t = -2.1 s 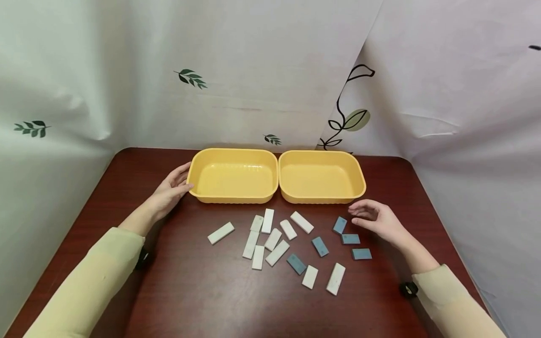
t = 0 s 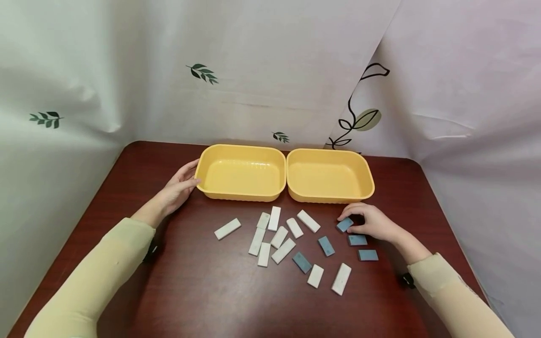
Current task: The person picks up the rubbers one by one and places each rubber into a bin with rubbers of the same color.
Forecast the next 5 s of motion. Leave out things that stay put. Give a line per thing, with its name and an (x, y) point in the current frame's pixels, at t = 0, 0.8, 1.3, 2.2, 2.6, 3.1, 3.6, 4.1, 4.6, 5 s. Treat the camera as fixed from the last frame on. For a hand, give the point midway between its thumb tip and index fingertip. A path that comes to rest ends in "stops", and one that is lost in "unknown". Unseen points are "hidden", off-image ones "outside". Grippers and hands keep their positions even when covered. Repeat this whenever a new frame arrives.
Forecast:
blue rubber: (345, 224) (347, 221) (341, 220) (315, 202) (303, 191) (285, 179) (266, 166) (249, 160) (232, 162) (229, 161)
right hand: (341, 228) (342, 224) (338, 223) (309, 206) (298, 194) (279, 181) (260, 167) (242, 161) (226, 163) (223, 163)

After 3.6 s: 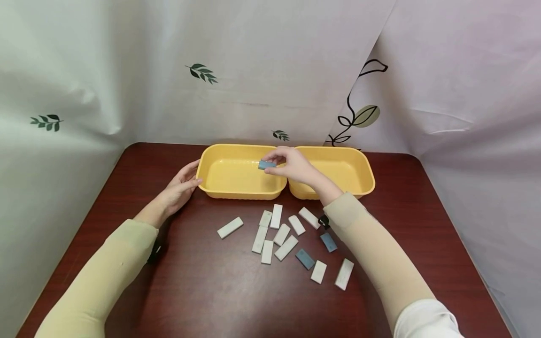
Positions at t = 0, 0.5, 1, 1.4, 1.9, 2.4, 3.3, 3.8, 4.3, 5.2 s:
blue rubber: (267, 164) (249, 159) (233, 161) (229, 161) (224, 164) (224, 170) (221, 172) stops
right hand: (260, 166) (242, 160) (227, 163) (223, 162) (218, 167) (218, 169) stops

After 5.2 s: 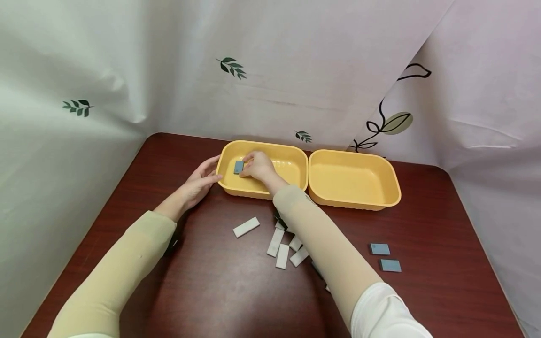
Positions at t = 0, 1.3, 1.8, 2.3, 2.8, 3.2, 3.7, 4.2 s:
right hand: (236, 169) (236, 168) (237, 168) (240, 160) (250, 166) (289, 185) (328, 212) (359, 239)

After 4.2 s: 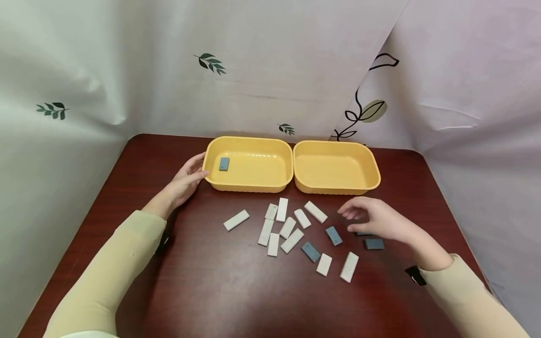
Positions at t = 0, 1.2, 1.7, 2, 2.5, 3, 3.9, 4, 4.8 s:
blue rubber: (363, 233) (363, 229) (364, 228) (364, 228) (362, 229) (346, 218) (313, 190) (305, 184) (264, 162)
right hand: (343, 223) (362, 232) (362, 232) (362, 232) (359, 230) (345, 219) (310, 187) (303, 181) (261, 159)

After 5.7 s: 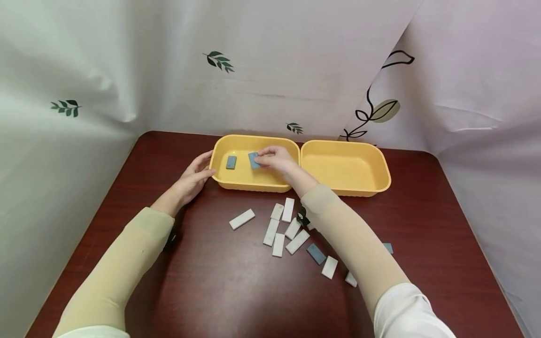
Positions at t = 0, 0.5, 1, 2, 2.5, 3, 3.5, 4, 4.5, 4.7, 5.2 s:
blue rubber: (254, 161) (246, 160) (244, 160) stops

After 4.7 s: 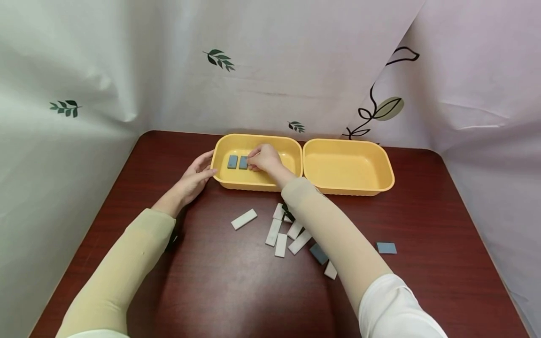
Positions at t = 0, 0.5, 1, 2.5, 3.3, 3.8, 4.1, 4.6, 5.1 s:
right hand: (243, 160) (243, 159) (256, 160) (321, 212) (320, 238) (317, 248) (317, 251) (316, 256) (316, 257)

